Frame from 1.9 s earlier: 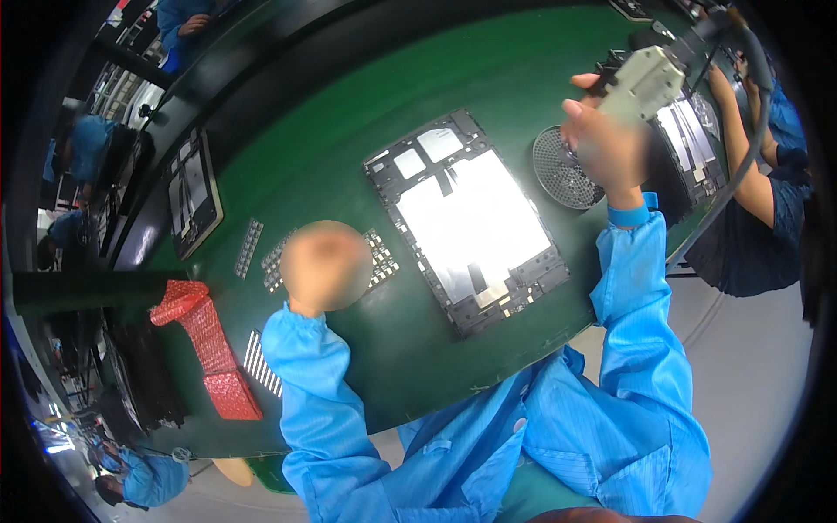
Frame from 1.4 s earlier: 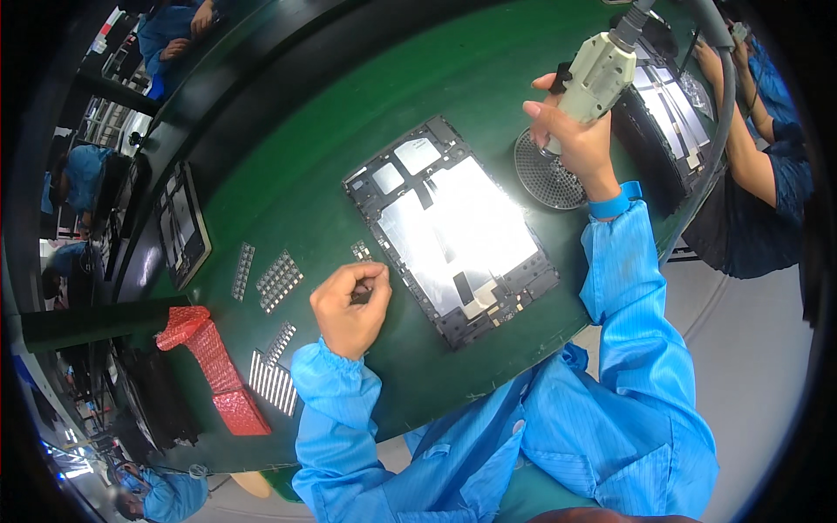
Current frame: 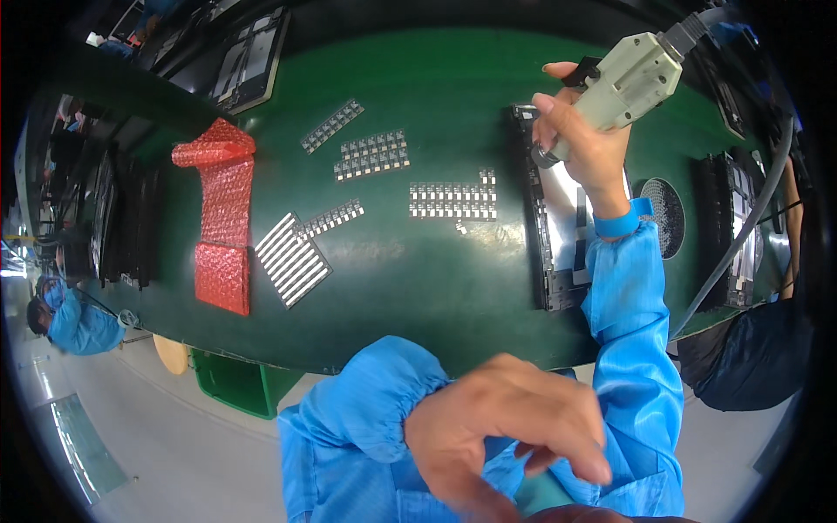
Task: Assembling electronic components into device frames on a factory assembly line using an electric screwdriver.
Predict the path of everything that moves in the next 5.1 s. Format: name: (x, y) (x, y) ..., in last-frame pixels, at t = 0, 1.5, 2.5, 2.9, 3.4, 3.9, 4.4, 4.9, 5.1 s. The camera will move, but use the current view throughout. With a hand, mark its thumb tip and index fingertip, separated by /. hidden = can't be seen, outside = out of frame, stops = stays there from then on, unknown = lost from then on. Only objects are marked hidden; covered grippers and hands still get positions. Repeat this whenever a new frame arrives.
pale green electric screwdriver: (625, 84) (756, 193) (740, 218) (739, 235) (660, 219) (662, 218) (679, 227) stops
small dark metal bracket: hidden hidden (531, 280) hidden hidden hidden (546, 264) (547, 265) hidden
left hand: (539, 514)/(598, 455) (340, 157)/(330, 147) (524, 271)/(519, 264) (540, 250)/(531, 243) (542, 249)/(526, 229) (541, 249)/(532, 232) (543, 275)/(548, 258) (541, 272)/(543, 255) (539, 258)/(529, 247)
right hand: (539, 99)/(548, 71) (694, 170)/(706, 141) (689, 189)/(700, 167) (671, 208)/(684, 164) (556, 243)/(567, 185) (558, 234)/(567, 183) (582, 234)/(596, 176) (579, 237)/(594, 179) (576, 238)/(588, 183)

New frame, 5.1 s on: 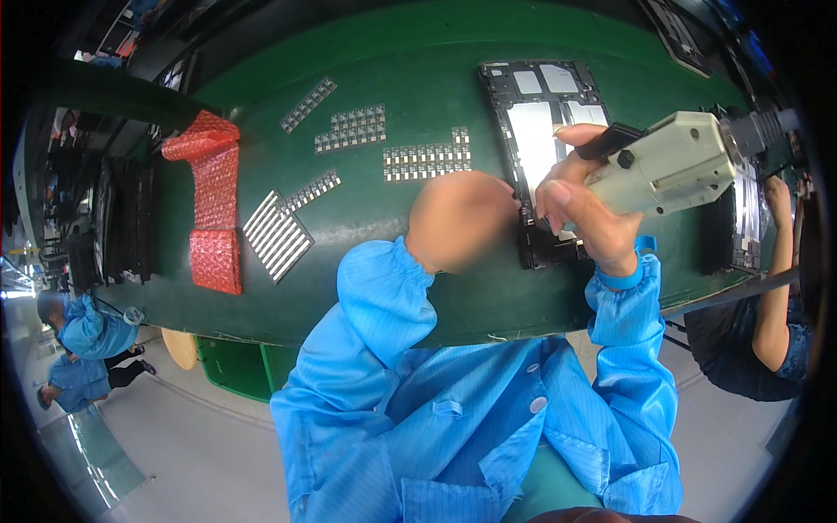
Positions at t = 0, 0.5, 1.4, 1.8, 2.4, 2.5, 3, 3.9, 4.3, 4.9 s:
pale green electric screwdriver: (664, 166) (640, 161) (618, 170) (638, 168) (729, 151) (721, 145) (708, 139) (672, 123) (646, 123) (628, 149)
black tablet frame with silver panel: (545, 149) (545, 149) (545, 149) (545, 149) (545, 149) (545, 149) (545, 149) (545, 149) (545, 149) (569, 121)
left hand: (523, 215)/(512, 205) (521, 207)/(508, 205) (521, 209)/(508, 203) (517, 214)/(512, 204) (511, 226)/(502, 223) (524, 243)/(519, 237) (452, 190)/(439, 151) (547, 267)/(571, 240) (552, 268)/(574, 240) (556, 272)/(578, 243)
right hand: (551, 182)/(558, 124) (529, 183)/(532, 136) (541, 199)/(543, 142) (550, 197)/(549, 191) (670, 130)/(682, 119) (663, 127)/(677, 109) (651, 127)/(664, 110) (563, 130)/(579, 84) (537, 147)/(552, 97) (527, 166)/(543, 127)

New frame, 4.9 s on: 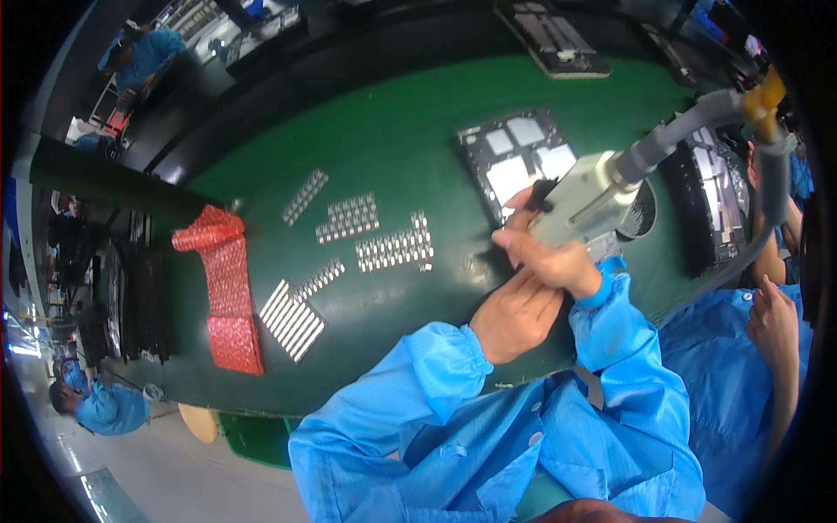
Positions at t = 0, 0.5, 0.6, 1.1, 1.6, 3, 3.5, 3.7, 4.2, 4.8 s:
pale green electric screwdriver: (583, 201) (652, 179) (639, 174) (537, 210) (531, 213) (681, 155) (679, 147) (668, 143) (662, 145) (686, 176)
black tablet frame with silver panel: (530, 186) (508, 149) (478, 118) (437, 46) (487, 29) hidden hidden hidden hidden hidden
black tablet frame with silver panel: (555, 39) (555, 39) (555, 39) (555, 39) (547, 39) (547, 237) (528, 232) stops
left hand: (543, 319)/(557, 290) (516, 250)/(523, 225) (471, 200)/(474, 173) (416, 115)/(410, 92) (504, 80)/(519, 44) (498, 296)/(506, 253) (476, 231)/(490, 187) (476, 235)/(494, 191) (499, 240)/(503, 205) (383, 287)/(384, 275)
right hand: (497, 239)/(506, 201) (560, 195)/(572, 149) (562, 196)/(569, 153) (528, 238)/(521, 189) (540, 254)/(530, 223) (623, 173)/(634, 138) (627, 151)/(635, 127) (616, 150)/(625, 126) (610, 152)/(619, 130) (640, 161)/(644, 124)

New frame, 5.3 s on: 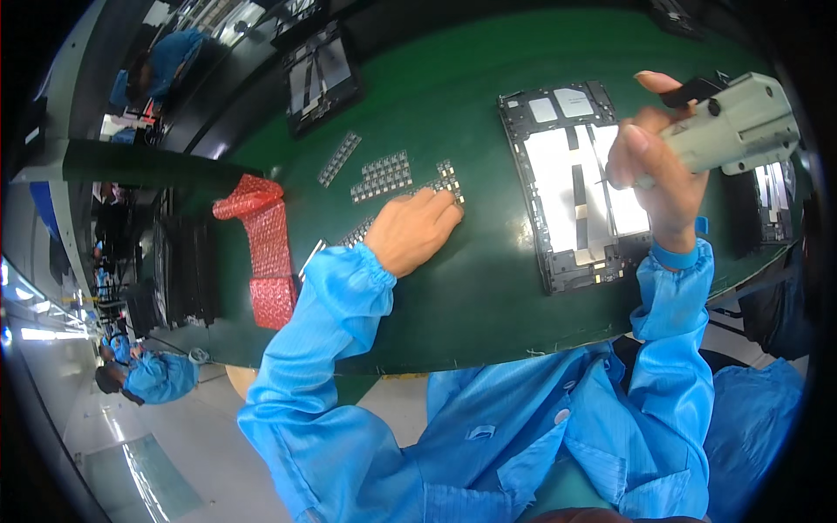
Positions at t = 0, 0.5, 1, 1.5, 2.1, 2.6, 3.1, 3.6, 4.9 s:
pale green electric screwdriver: (730, 128) (675, 92) (668, 87) (584, 62) (572, 71) (692, 94) (705, 90) (704, 92) (579, 52)
small silver metal clip: (459, 209) (508, 167) (530, 155) hidden hidden hidden hidden hidden hidden
left hand: (448, 223)/(452, 215) (502, 174)/(501, 167) (527, 156)/(524, 152) (531, 156)/(515, 143) (528, 155)/(516, 142) (519, 160)/(502, 148) (512, 160)/(498, 151) (536, 248)/(527, 225) (586, 290)/(603, 264)
right hand: (633, 126)/(634, 67) (563, 118)/(569, 65) (561, 116)/(563, 64) (503, 112)/(503, 71) (498, 121)/(501, 87) (602, 107)/(613, 71) (651, 94)/(660, 72) (650, 96)/(658, 76) (505, 99)/(510, 67)

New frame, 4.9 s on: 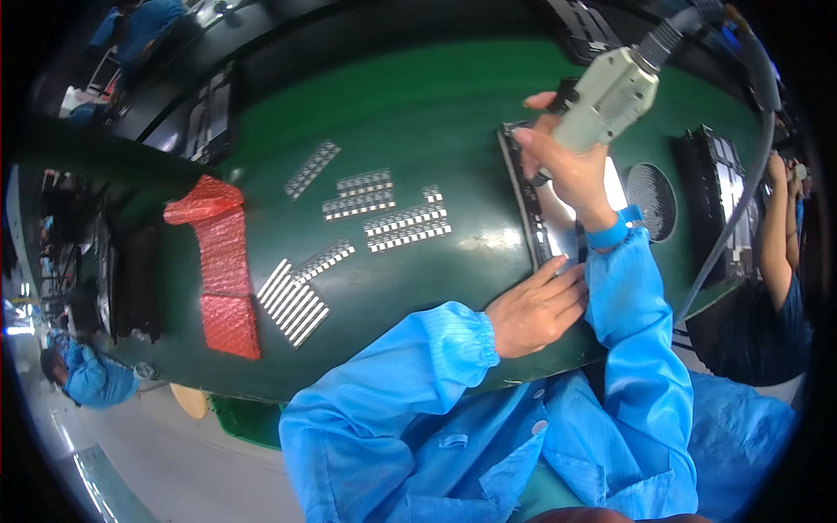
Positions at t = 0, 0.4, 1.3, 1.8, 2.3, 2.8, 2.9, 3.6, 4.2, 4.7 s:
pale green electric screwdriver: (605, 102) (603, 109) (742, 186) (708, 163) (705, 160) (741, 200) (744, 217) (660, 225) (683, 236) (666, 228)
small dark metal bracket: hidden hidden hidden (378, 194) (489, 270) hidden hidden hidden (557, 269) hidden
left hand: (562, 322)/(582, 299) (565, 321)/(578, 300) (333, 192)/(326, 179) (380, 199)/(370, 194) (483, 260)/(479, 251) (542, 263)/(533, 256) (544, 264)/(535, 257) (546, 255)/(535, 247) (548, 261)/(544, 258) (548, 253)/(548, 243)
right hand: (521, 132)/(530, 100) (521, 136)/(530, 101) (693, 171)/(701, 142) (663, 159)/(671, 136) (655, 156)/(663, 137) (683, 179)/(693, 144) (677, 198)/(688, 156) (561, 257)/(569, 201) (584, 257)/(597, 197) (565, 260)/(575, 201)

